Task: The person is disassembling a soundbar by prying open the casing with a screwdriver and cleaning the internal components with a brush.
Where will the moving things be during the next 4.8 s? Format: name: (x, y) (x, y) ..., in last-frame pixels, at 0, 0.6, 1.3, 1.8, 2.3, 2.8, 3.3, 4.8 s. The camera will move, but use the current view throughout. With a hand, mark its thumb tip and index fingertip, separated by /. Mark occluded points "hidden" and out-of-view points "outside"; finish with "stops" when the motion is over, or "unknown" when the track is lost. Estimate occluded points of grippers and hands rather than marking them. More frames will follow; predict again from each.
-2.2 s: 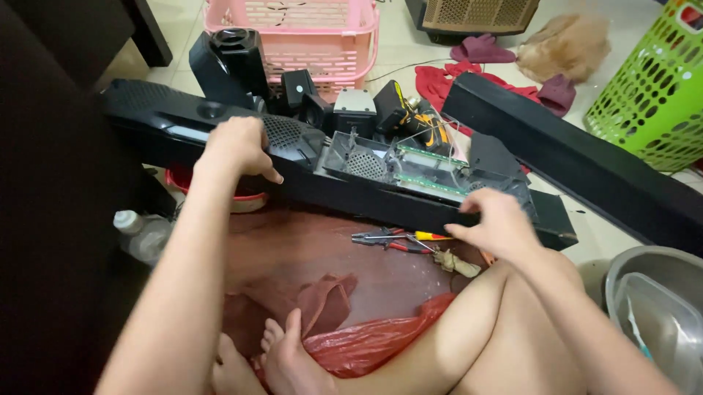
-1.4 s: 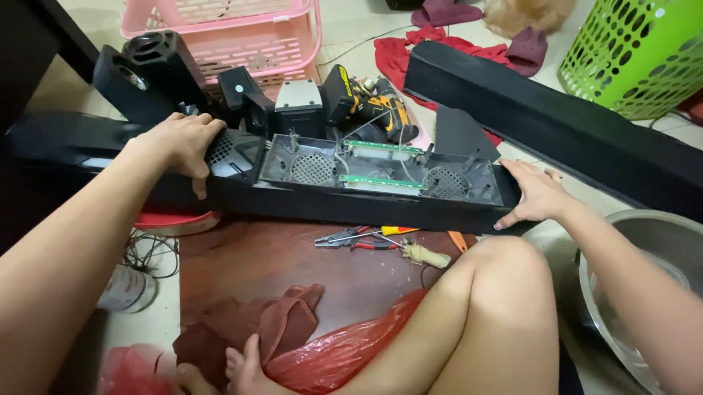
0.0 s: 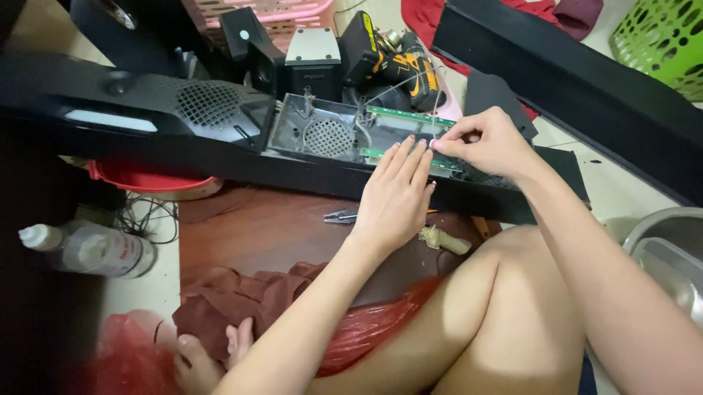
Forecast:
detached cover panel with green circuit boards: (395, 140) (397, 142) (403, 140) (404, 140) (402, 138) (400, 136) (396, 137) (578, 230)
left hand: (433, 183)/(429, 147) (436, 186)/(425, 151) (432, 173)/(420, 157) (431, 169)/(423, 157) (430, 170)/(420, 160) (427, 167)/(419, 159) (424, 168)/(419, 154) (235, 112)/(221, 114)
right hand: (446, 149)/(445, 147) (440, 148)/(444, 148) (441, 148)/(447, 147) (426, 150)/(433, 153) (435, 144)/(442, 140) (438, 141)/(447, 137) (431, 143)/(437, 142) (558, 220)/(574, 191)

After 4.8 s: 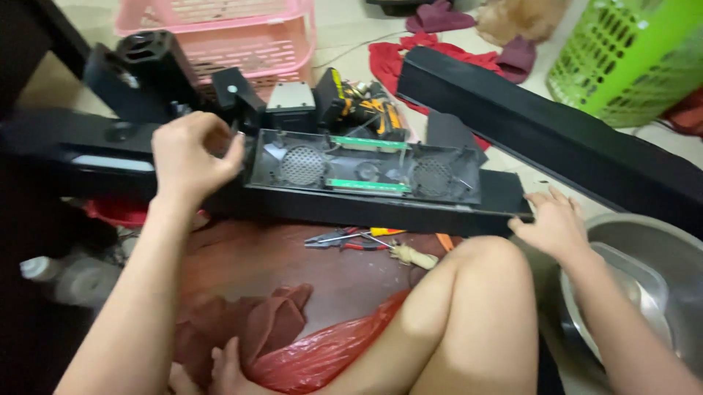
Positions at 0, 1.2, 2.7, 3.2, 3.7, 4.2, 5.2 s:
black soundbar with mesh grilles: (255, 181) (257, 184) (358, 198) (357, 229) (359, 237) (357, 224) (365, 257)
left hand: (236, 138)/(225, 140) (163, 206)/(180, 139) (268, 222)/(267, 172) (273, 264)/(268, 208) (279, 276)/(274, 221) (275, 257)/(273, 203) (294, 278)/(283, 231)
right hand: (517, 225)/(529, 200) (467, 235)/(472, 173) (601, 212)/(583, 167) (594, 222)/(579, 179) (597, 226)/(579, 170) (519, 225)/(519, 205) (351, 319)/(341, 322)

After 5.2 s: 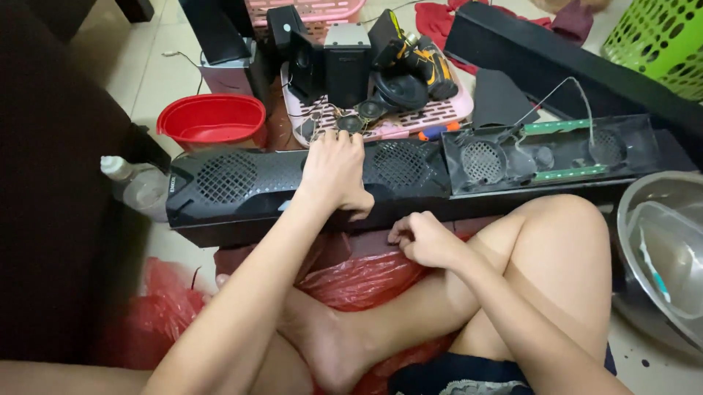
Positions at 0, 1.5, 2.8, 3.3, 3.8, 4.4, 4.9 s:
yellow-handled screwdriver: hidden hidden hidden hidden (425, 141) (410, 102) (401, 107)
left hand: (360, 195)/(350, 151) (360, 207)/(346, 165) (359, 211)/(346, 165) (360, 214)/(346, 167) (359, 214)/(347, 167) (354, 213)/(350, 165) (351, 210)/(346, 166)
right hand: (406, 243)/(393, 246) (426, 159)/(424, 147) (409, 154)/(403, 145) (388, 156)/(389, 156) (400, 136)/(399, 125) (417, 72)/(419, 89) (380, 107)/(390, 106)

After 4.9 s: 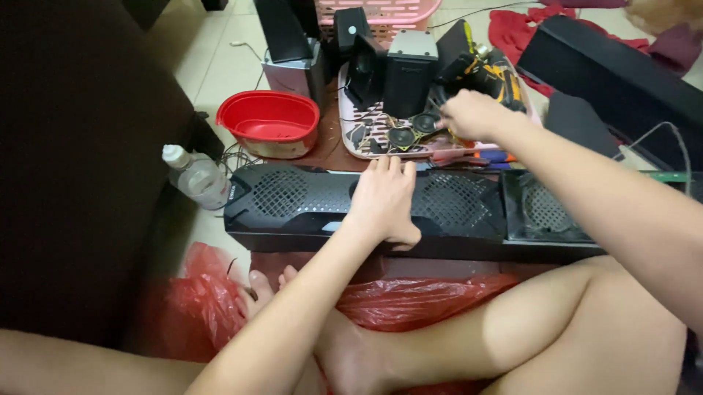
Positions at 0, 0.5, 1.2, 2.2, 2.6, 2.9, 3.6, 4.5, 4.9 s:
black soundbar with mesh grilles: (494, 211) (489, 209) (501, 207) (513, 158) (511, 160) (508, 170) (493, 193) (492, 208) (503, 205)
flat screwdriver with beige wrapped handle: hidden hidden hidden (487, 221) (487, 222) (435, 246) (326, 253) (476, 266) (473, 272)
left hand: (398, 229)/(400, 183) (371, 241)/(379, 152) (349, 239)/(357, 165) (346, 144)/(362, 73) (343, 163)/(356, 92) (340, 172)/(348, 107) (327, 205)/(340, 144) (378, 253)/(373, 169) (390, 224)/(397, 168)
right hand: (443, 125)/(453, 124) (555, 149)/(558, 140) (479, 273)/(480, 265) (495, 250)/(499, 218) (494, 244)/(499, 221) (447, 260)/(449, 233) (330, 268)/(327, 264) (486, 273)/(476, 274) (473, 283)/(470, 276)

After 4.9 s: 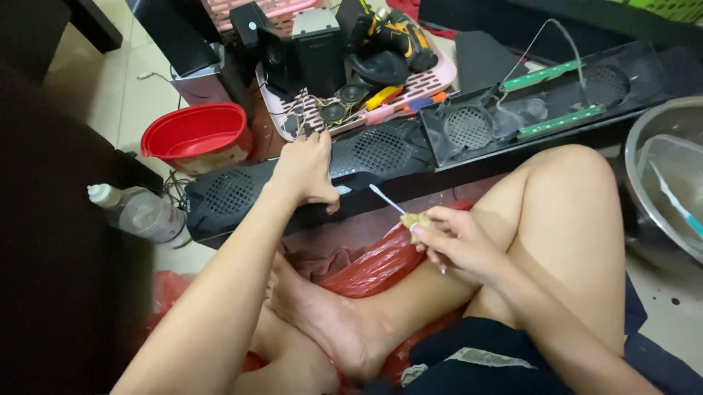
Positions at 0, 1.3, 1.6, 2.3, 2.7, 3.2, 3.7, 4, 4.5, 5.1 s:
black soundbar with mesh grilles: (426, 154) (421, 148) (421, 147) (419, 142) (422, 146) (421, 146) (417, 148) (419, 147) (420, 146) (411, 151)
flat screwdriver with beige wrapped handle: (414, 222) (422, 215) (419, 214) (419, 206) (421, 192) (417, 204) (410, 202) (409, 211) (404, 218) (426, 219)
left hand: (332, 203)/(322, 149) (321, 191)/(317, 147) (322, 192)/(318, 148) (319, 190)/(316, 145) (325, 192)/(318, 146) (327, 191)/(317, 143) (322, 195)/(315, 145) (325, 191)/(316, 142) (325, 193)/(316, 145) (366, 195)/(337, 126)
right hand: (416, 232)/(413, 227) (411, 220)/(415, 215) (408, 217)/(412, 213) (416, 209)/(416, 207) (416, 200)/(421, 191) (410, 209)/(411, 206) (405, 213)/(412, 204) (406, 212)/(402, 216) (401, 222)/(404, 218) (408, 224)/(426, 210)

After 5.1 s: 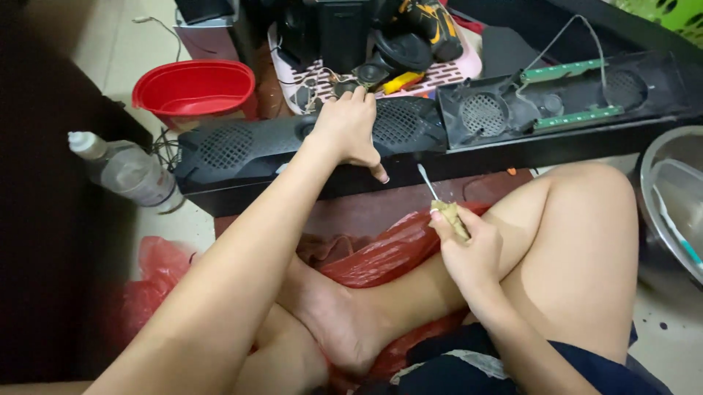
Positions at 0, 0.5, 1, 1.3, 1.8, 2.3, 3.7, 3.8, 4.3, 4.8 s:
flat screwdriver with beige wrapped handle: (445, 212) (467, 204) (465, 200) (475, 195) (473, 187) (478, 184) (523, 175) (536, 146) (492, 122) (476, 125)
left hand: (386, 180)/(365, 104) (384, 156)/(369, 110) (383, 161)/(370, 109) (383, 159)/(371, 110) (387, 160)/(376, 103) (383, 159)/(374, 107) (384, 165)/(377, 104) stops
right hand: (426, 214)/(445, 204) (446, 205)/(467, 197) (447, 205)/(466, 190) (458, 202)/(469, 191) (466, 197)/(467, 187) (472, 187)/(480, 183) (500, 189)/(518, 160) (531, 161)/(530, 135) (487, 108)/(495, 113) (473, 100)/(490, 124)

